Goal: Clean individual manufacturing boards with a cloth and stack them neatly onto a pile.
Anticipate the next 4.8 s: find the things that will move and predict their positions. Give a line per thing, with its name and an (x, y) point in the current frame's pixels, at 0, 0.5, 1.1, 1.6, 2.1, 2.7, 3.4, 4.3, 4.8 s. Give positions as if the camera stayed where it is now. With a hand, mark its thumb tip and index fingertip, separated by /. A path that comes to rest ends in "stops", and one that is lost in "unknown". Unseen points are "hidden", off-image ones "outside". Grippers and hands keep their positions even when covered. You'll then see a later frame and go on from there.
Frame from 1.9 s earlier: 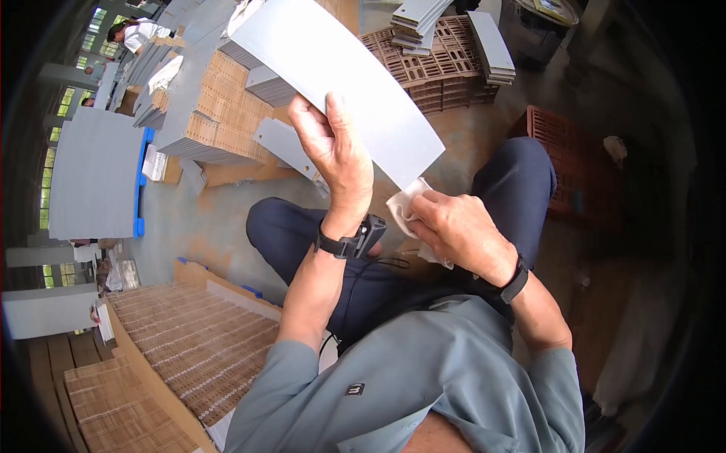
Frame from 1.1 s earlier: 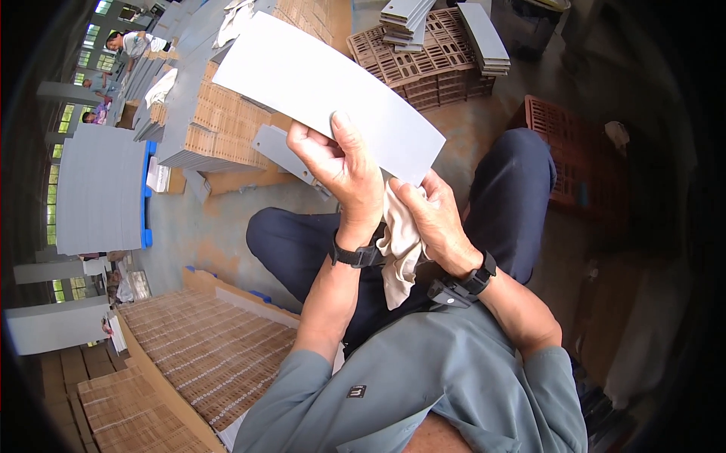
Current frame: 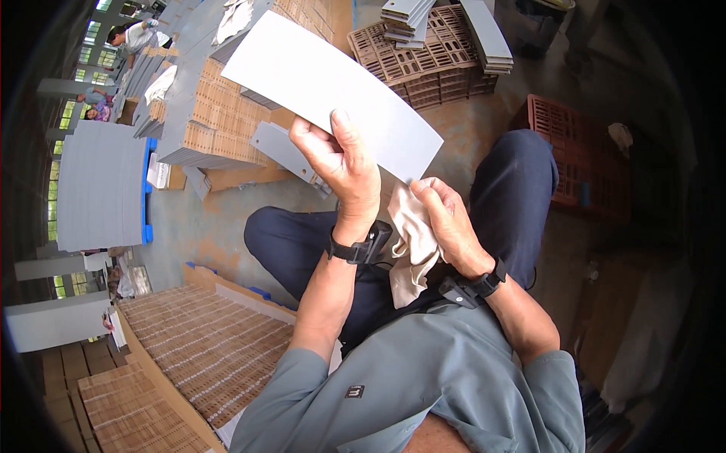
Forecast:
grey board with two holes: (336, 94) (342, 89) (326, 111) (327, 135) (300, 160) (284, 150) (304, 141) (286, 143) (286, 143)
white cloth: (412, 240) (417, 194) (433, 221) (438, 220) (433, 219) (427, 219) (437, 223) (427, 184) (471, 129)
left hand: (340, 114)/(320, 108) (361, 121)/(333, 107) (327, 131)/(311, 122) (309, 139)/(316, 127) (271, 156)/(307, 130) (262, 145)/(264, 153) (289, 137)/(290, 150) (416, 233)/(427, 195) (466, 135)/(470, 116)
right hand: (417, 183)/(412, 201) (414, 187)/(425, 181) (427, 201)/(436, 194) (433, 195)/(442, 191) unknown

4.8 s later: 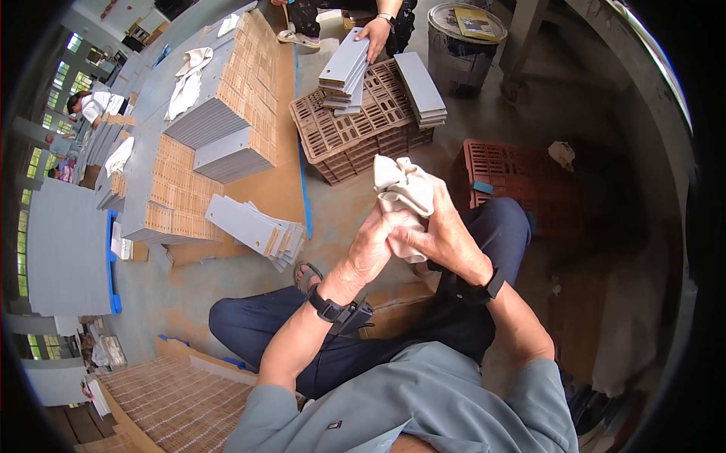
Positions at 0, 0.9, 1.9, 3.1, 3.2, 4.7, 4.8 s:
white cloth: (404, 202) (462, 177) (411, 205) (362, 254) (391, 263) (414, 106) (409, 105)
grey board with two holes: (420, 83) (411, 85) (370, 195) (315, 178) (303, 174) (328, 218) (327, 216)
left hand: (399, 209)/(403, 185) (410, 105)/(403, 111) (364, 215)/(370, 194) (306, 195)/(322, 180) (293, 190)/(310, 175) (295, 233)/(353, 218) (297, 232)/(353, 220)
right hand: (397, 229)/(408, 180) (455, 189)/(456, 171) (404, 212)/(406, 185) (376, 259)/(355, 259) (402, 268)/(385, 270) (407, 108)/(411, 88) (400, 110)/(404, 90)

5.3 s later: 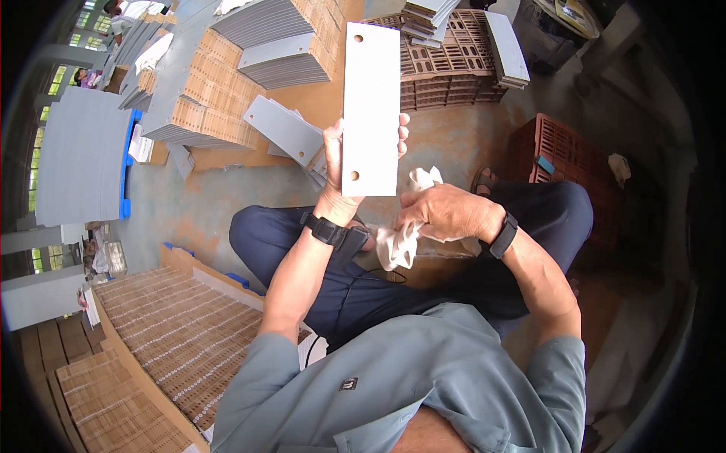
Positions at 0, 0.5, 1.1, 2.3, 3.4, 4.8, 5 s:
white cloth: (405, 224) (459, 122) (443, 116) (395, 204) (437, 85) (488, 313) (488, 317)
grey board with two holes: (371, 110) (359, 102) (381, 101) (402, 117) (432, 170) (419, 155) (425, 153)
left hand: (338, 118)/(393, 107) (327, 108)/(383, 95) (357, 117)/(403, 110) (366, 125)/(411, 126) (424, 169)/(419, 163) (411, 142)/(419, 139) (417, 141)/(423, 137)
right hand: (423, 231)/(400, 226) (457, 132)/(464, 116) (420, 125)/(430, 112) (411, 226)/(389, 211) (456, 118)/(455, 92) (480, 346)/(492, 314) (500, 358)/(505, 309)

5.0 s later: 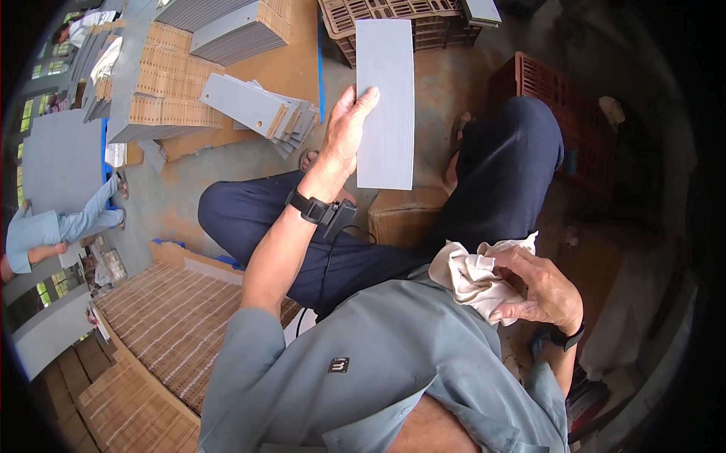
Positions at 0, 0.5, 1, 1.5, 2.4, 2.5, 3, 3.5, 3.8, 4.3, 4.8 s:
grey board with two holes: (385, 103) (403, 96) (470, 146) (470, 153) (467, 152) (467, 151) (442, 136) (321, 108) (366, 103) (328, 61) (280, 60)
blue sanding block: hidden (567, 159) (555, 154) (603, 120) (560, 68) (562, 73) (595, 101) (570, 159) (581, 168) hidden hidden
left hand: (372, 91)/(380, 86) (387, 94)/(394, 78) (450, 149)/(443, 143) (452, 160)/(441, 147) (455, 158)/(444, 144) (455, 156)/(446, 142) (430, 123)/(437, 113) (290, 99)/(355, 86) (355, 92)/(402, 81) (312, 46)/(345, 27) (275, 67)/(299, 48)
right hand: (494, 321)/(495, 265) (569, 167)/(579, 166) (547, 157)/(567, 155) (595, 130)/(600, 109) (555, 85)/(558, 61) (559, 90)/(559, 64) (586, 111)/(593, 102) (568, 162)/(579, 168) (576, 164)/(586, 169) (409, 116)/(414, 47) (315, 99)/(321, 56)

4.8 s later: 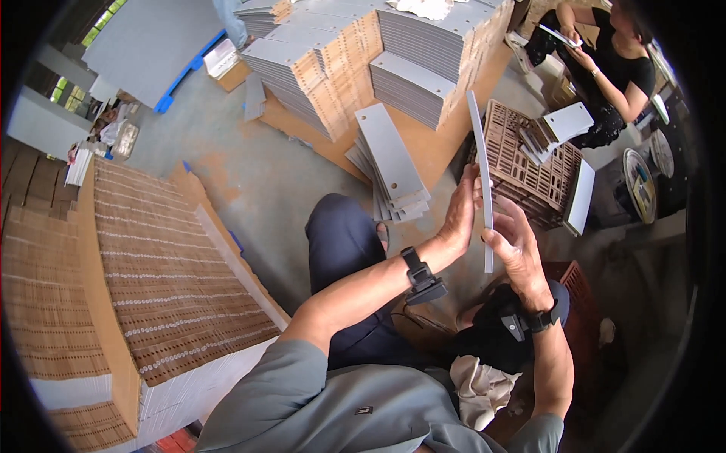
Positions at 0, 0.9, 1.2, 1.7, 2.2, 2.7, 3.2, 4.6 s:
white cloth: (481, 388) (481, 388) (481, 388) (481, 388) (468, 399) (465, 398) (475, 403) (585, 184)
grey board with two holes: (482, 179) (430, 164) (436, 176) stops
grey board with two holes: (581, 196) (581, 196) (581, 196) (581, 196) (585, 205) (582, 202) (578, 211) (501, 270)
left hand: (469, 175)/(486, 172) (462, 373)/(455, 366) (455, 386)/(459, 380) (501, 305)/(493, 312) (567, 222)/(551, 220) (557, 216)/(552, 219) (548, 227)/(549, 224) (496, 235)/(516, 264)
right hand: (488, 233)/(499, 198) (433, 201)/(449, 172) (451, 205)/(457, 188) (500, 400)/(546, 365) (463, 411)/(478, 408) (467, 409)/(477, 404) (460, 427)/(485, 410) (584, 216)/(598, 202)

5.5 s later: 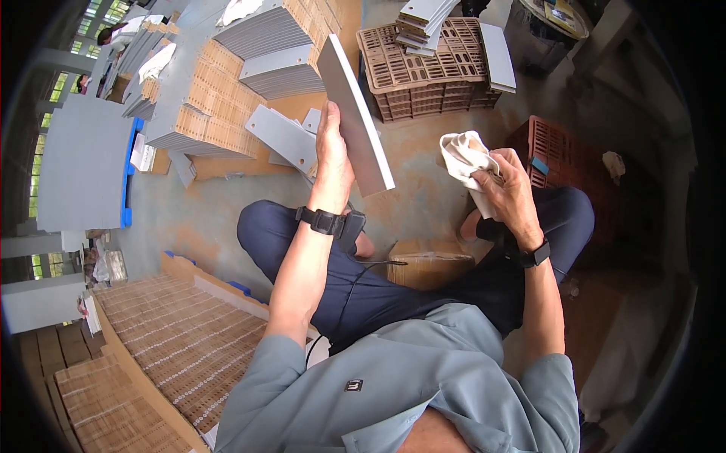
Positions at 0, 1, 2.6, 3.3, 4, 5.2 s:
white cloth: (470, 165) (476, 49) (410, 243) (411, 180) (466, 126) (466, 111)
grey board with two holes: (356, 113) (415, 161) (360, 135) (376, 131) (343, 130) (343, 130)
left hand: (332, 104)/(350, 93) (384, 137)/(434, 139) (325, 118)/(368, 107) (377, 148)/(388, 155) (422, 175)/(421, 175) (432, 193)/(428, 190)
right hand: (478, 178)/(483, 163) (483, 58)/(487, 49) (418, 240)/(409, 226) (405, 150)/(406, 157) (484, 105)/(495, 122) (487, 91)/(481, 94)

